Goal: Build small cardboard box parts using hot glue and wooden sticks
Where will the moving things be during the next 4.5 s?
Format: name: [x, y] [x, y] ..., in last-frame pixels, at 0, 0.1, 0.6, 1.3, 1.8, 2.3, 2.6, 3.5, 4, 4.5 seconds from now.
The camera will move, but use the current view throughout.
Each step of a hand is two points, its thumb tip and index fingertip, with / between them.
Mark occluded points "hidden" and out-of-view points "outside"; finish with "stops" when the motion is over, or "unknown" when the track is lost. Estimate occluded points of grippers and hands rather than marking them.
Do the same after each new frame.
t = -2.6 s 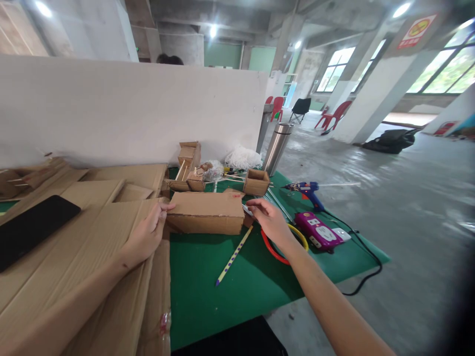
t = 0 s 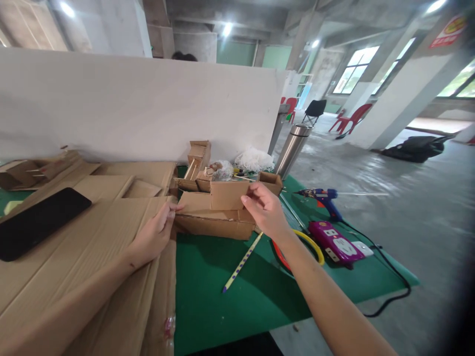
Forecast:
small flat cardboard piece: [229, 195] [228, 196] [228, 196] [229, 195] [229, 196] [230, 196] [230, 197] [232, 196] [260, 173] [257, 183]
right hand: [240, 197]/[243, 195] [238, 199]/[240, 198] [237, 199]/[239, 199] [238, 199]/[240, 198] [238, 199]/[239, 199] [238, 199]/[239, 199] [238, 198]/[239, 198] [240, 198]/[241, 196] [267, 181]/[271, 183] [263, 184]/[266, 183]

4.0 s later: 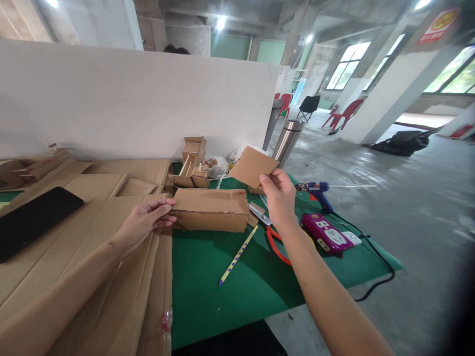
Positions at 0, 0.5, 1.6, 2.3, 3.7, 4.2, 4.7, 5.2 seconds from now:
long cardboard box: [210, 210] [210, 209] [210, 209] [210, 209] [216, 226] stops
small flat cardboard piece: [252, 167] [249, 177] [235, 192] stops
left hand: [172, 206]/[175, 203] [170, 206]/[175, 203] [174, 207]/[175, 203] [175, 206]/[175, 204] [179, 206]/[179, 206] stops
right hand: [260, 175]/[264, 178] [257, 179]/[260, 177] [234, 197]/[232, 188] [232, 198]/[231, 192] [249, 233]/[227, 222] [258, 243]/[225, 233] stops

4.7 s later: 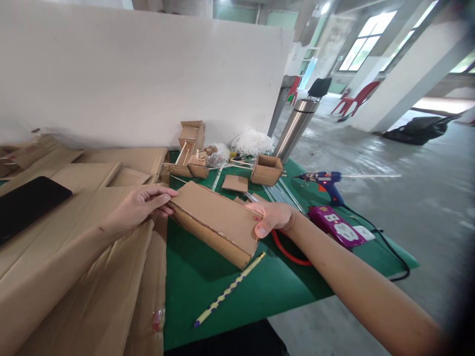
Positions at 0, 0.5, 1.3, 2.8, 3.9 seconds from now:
right hand: [261, 238]/[224, 227] [262, 237]/[224, 225] [262, 237]/[223, 225] [261, 237]/[223, 225] [238, 203]/[246, 208]

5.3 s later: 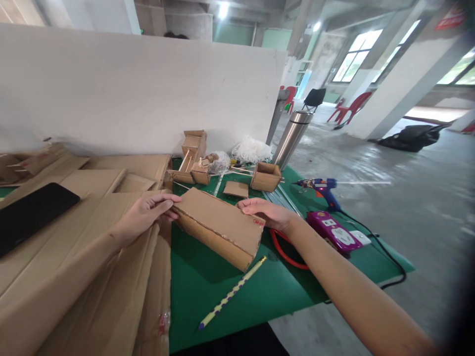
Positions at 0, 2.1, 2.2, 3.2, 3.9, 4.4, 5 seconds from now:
long cardboard box: [218, 227] [216, 225] [215, 225] [231, 228] [227, 223] stops
blue hot glue gun: [323, 187] hidden [322, 187] [339, 228] [298, 225] stops
left hand: [177, 201]/[180, 200] [177, 203]/[180, 201] [176, 203]/[180, 201] [189, 213]/[192, 210] [187, 219]/[193, 210] [186, 223]/[193, 213] [185, 223]/[193, 213]

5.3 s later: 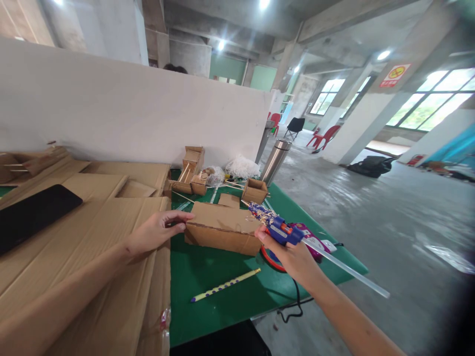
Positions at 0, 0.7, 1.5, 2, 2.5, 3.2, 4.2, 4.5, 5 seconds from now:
blue hot glue gun: [280, 229] [216, 250] [214, 239] [214, 237] [215, 237] [218, 238] [222, 239] [222, 238] [226, 239]
right hand: [259, 232]/[258, 237] [215, 253]/[219, 255] [209, 244]/[213, 248] [212, 243]/[217, 247] [214, 243]/[221, 247] [217, 242]/[219, 246] [222, 244]/[225, 250] [222, 243]/[226, 249] [226, 244]/[229, 250]

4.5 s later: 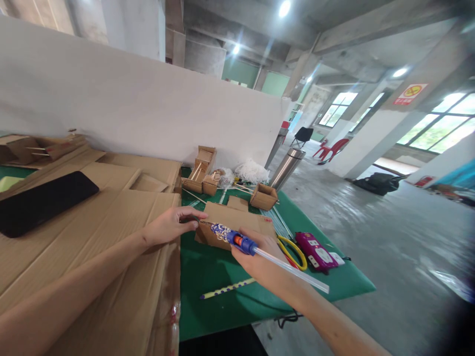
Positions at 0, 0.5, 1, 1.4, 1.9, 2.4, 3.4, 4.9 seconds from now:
blue hot glue gun: [235, 238] [239, 240] [243, 240] [245, 241] [249, 242] [253, 244] [263, 247] [248, 240]
right hand: [235, 243]/[240, 250] [239, 244]/[243, 251] [245, 246]/[246, 251] [249, 248]/[251, 254] [252, 248]/[255, 253] [255, 250]/[257, 255] [267, 252]/[266, 258] [240, 242]/[243, 246]

